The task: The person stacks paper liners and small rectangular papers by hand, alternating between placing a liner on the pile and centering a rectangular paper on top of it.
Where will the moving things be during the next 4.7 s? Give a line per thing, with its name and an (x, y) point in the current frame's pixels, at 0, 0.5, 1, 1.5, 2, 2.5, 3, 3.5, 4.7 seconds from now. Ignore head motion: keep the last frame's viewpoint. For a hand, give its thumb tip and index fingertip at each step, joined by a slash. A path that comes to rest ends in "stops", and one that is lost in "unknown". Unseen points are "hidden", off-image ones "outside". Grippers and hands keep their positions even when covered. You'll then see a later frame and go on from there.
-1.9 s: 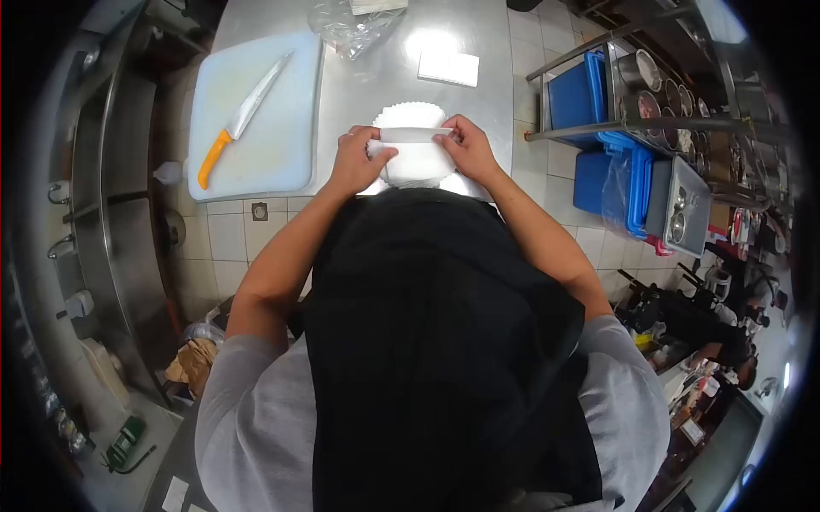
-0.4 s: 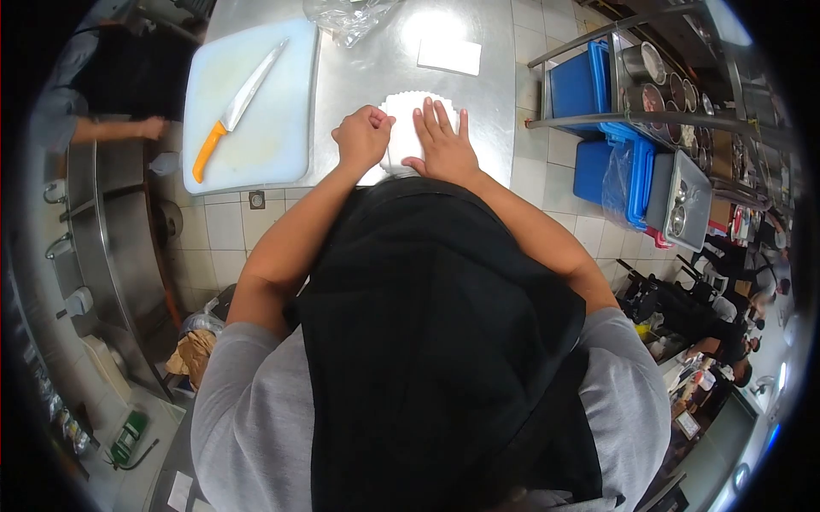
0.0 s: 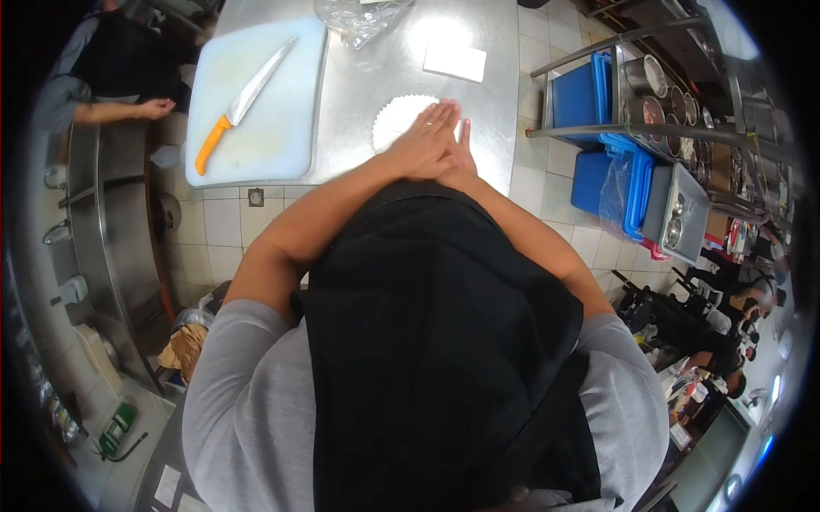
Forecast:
white paper napkin: (409, 120) (428, 116) (427, 112) (450, 78) (459, 53) (454, 58) stops
left hand: (463, 164)/(462, 111) (394, 151)/(394, 111) (398, 130)/(407, 108) (427, 62)/(424, 51) (432, 49)/(422, 37) (429, 53)/(423, 44) (429, 52)/(422, 45) (429, 53)/(423, 46) (393, 162)/(407, 133)
right hand: (413, 155)/(422, 115) (450, 154)/(467, 118) (450, 125)/(444, 113) (483, 83)/(477, 76) (481, 63)/(491, 63) (474, 70)/(484, 70) (473, 71)/(485, 71) (472, 73)/(485, 71) (454, 156)/(446, 144)

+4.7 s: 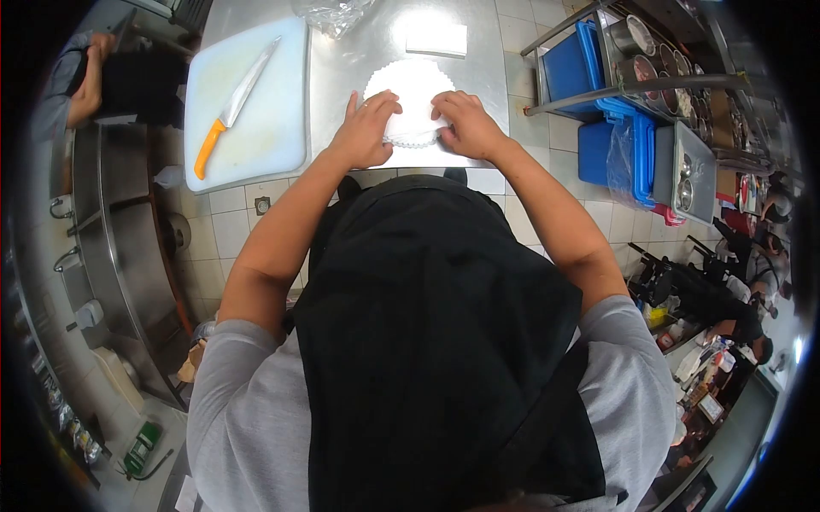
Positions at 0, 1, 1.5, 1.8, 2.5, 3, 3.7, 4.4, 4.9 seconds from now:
white paper napkin: (413, 118) (410, 90) (408, 80) (407, 82) (396, 95) (395, 89) (413, 97) (408, 68) (432, 35)
left hand: (387, 142)/(397, 112) (392, 99)/(382, 94) (388, 89)/(374, 84) (387, 94)/(371, 88) (387, 94)/(375, 87) (456, 111)/(440, 70) (388, 119)/(391, 96) (359, 74)/(371, 70) (411, 35)/(398, 20)
right hand: (447, 128)/(438, 116) (427, 90)/(430, 83) (426, 81)/(441, 74) (428, 82)/(443, 74) (405, 121)/(404, 80) (409, 129)/(414, 79) (439, 112)/(431, 91) (441, 75)/(435, 69) (456, 43)/(460, 44)

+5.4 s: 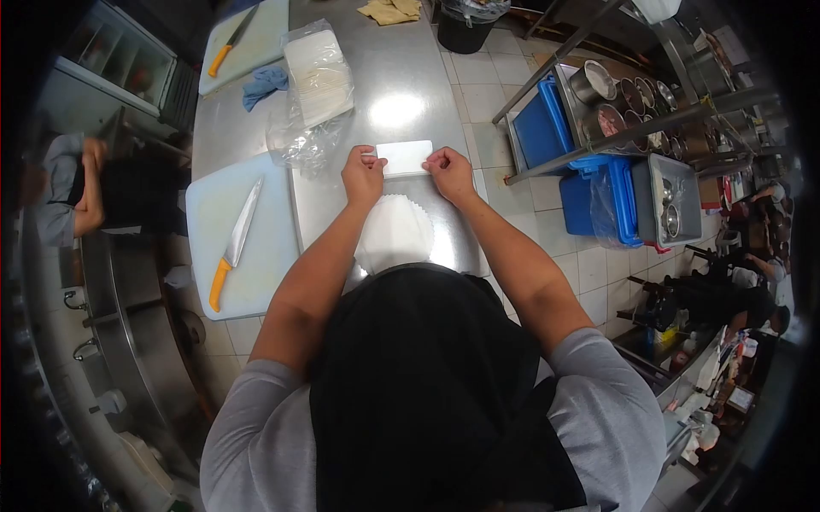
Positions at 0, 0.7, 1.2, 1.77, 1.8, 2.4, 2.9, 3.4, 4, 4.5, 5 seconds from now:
left hand: (383, 161)/(373, 150) (383, 162)/(373, 152) outside outside outside outside outside outside outside (342, 441)/(351, 424) (393, 282)/(388, 256)
right hand: (425, 165)/(430, 163) (426, 168)/(433, 165) (463, 194)/(464, 191) (462, 194)/(464, 191) (462, 194)/(464, 191) (463, 193)/(464, 190) (464, 192)/(465, 188) (463, 193)/(464, 190) (461, 194)/(463, 190) (458, 195)/(460, 191) (415, 260)/(411, 248)

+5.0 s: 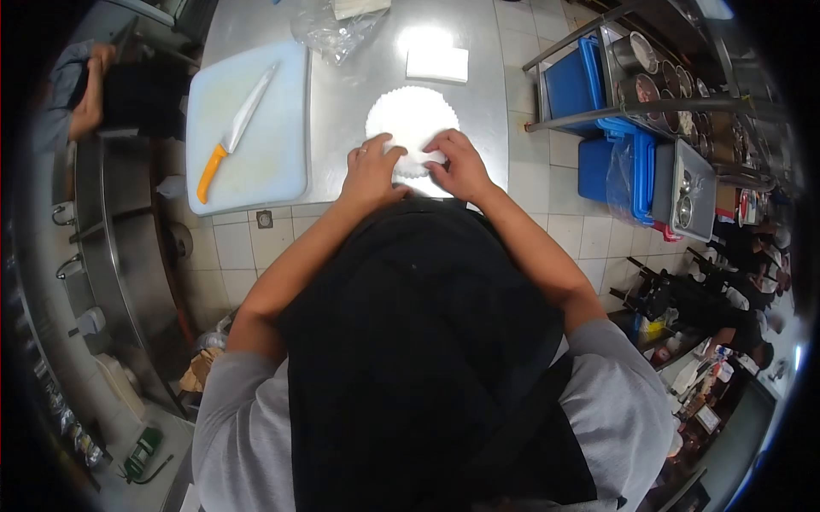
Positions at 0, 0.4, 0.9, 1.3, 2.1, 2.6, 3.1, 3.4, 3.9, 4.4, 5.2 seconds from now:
white paper napkin: (413, 151) (412, 148) (417, 157) (416, 151) (408, 123) (407, 125) (409, 125) (405, 130) (402, 125) (419, 126) (418, 109)
left hand: (404, 184)/(403, 154) (394, 174)/(402, 146) (395, 178)/(405, 151) (394, 159)/(397, 150) (391, 135)/(382, 137) (389, 135)/(379, 142) (391, 136)/(380, 141) (393, 137)/(381, 140) (462, 167)/(457, 122) (404, 163)/(389, 114) (366, 113)/(378, 135)
right hand: (432, 163)/(430, 148) (444, 160)/(438, 150) (445, 157)/(440, 150) (441, 154)/(438, 145) (430, 127)/(439, 124) (431, 127)/(444, 120) (433, 131)/(449, 113) (398, 168)/(413, 115) (415, 158)/(418, 116) (445, 159)/(471, 121) (447, 116)/(438, 111)

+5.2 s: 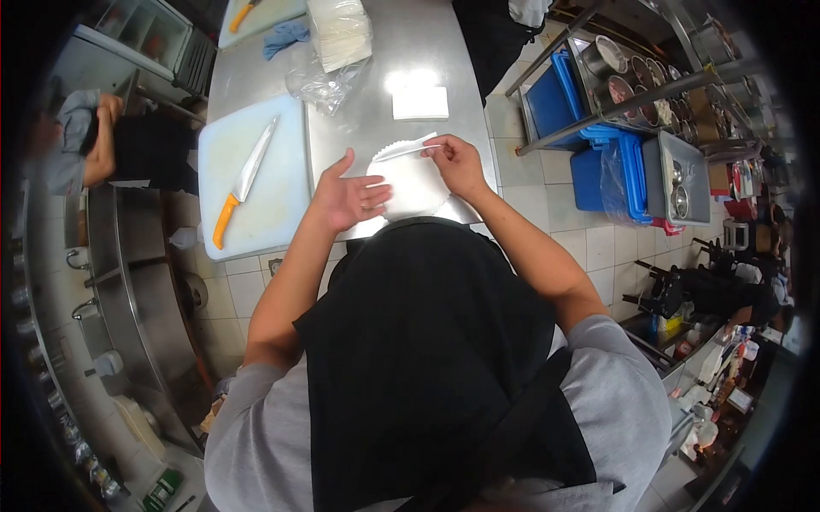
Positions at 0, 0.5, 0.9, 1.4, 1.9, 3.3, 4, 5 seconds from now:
white paper napkin: (406, 148) (415, 102) stops
white paper napkin: hidden hidden hidden hidden hidden (411, 189) (410, 196) (400, 162)
left hand: (360, 157)/(373, 176) (397, 104)/(388, 104) (400, 102)/(390, 99) (399, 107)/(387, 101) (400, 108)/(388, 101) (387, 208)/(386, 187) (394, 218)/(391, 191) (386, 175)/(370, 170)
right hand: (433, 151)/(424, 147) (442, 108)/(446, 105) (443, 105)/(449, 102) (444, 106)/(452, 103) (447, 108)/(453, 104) (444, 195)/(443, 174) (438, 189)/(436, 184) (421, 159)/(431, 150)

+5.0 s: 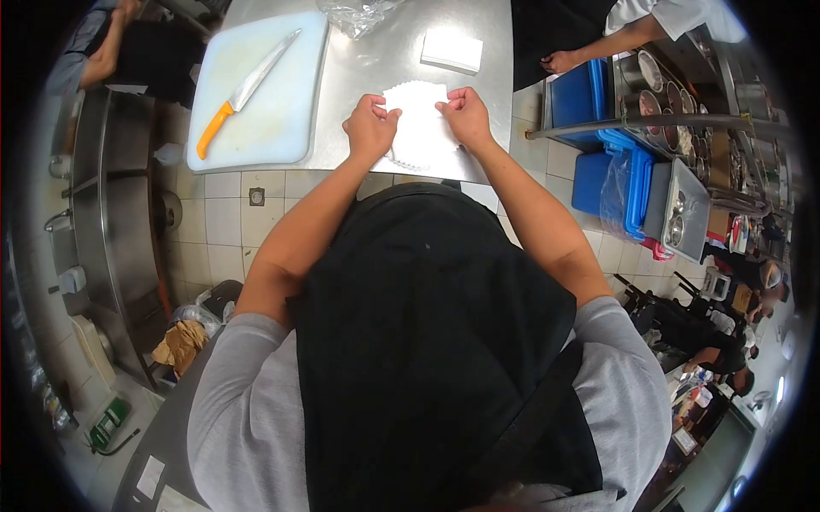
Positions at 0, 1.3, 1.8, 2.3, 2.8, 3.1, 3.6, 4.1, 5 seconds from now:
white paper napkin: (415, 102) (411, 103) (428, 104) (426, 86) (464, 43) (460, 38) (456, 43) stops
left hand: (398, 113)/(382, 104) (456, 135)/(436, 94) (401, 137)/(407, 110) (384, 95)/(369, 93) (434, 43)/(427, 42) (431, 44)/(424, 45) (429, 46)/(422, 48) (425, 43)/(414, 45) (408, 159)/(419, 124)
right hand: (438, 106)/(450, 100) (410, 149)/(421, 103) (454, 136)/(452, 106) (449, 103)/(441, 93) (478, 65)/(480, 60) (475, 58)/(483, 55) (468, 62)/(478, 62) (472, 63)/(484, 64) (446, 153)/(443, 127)

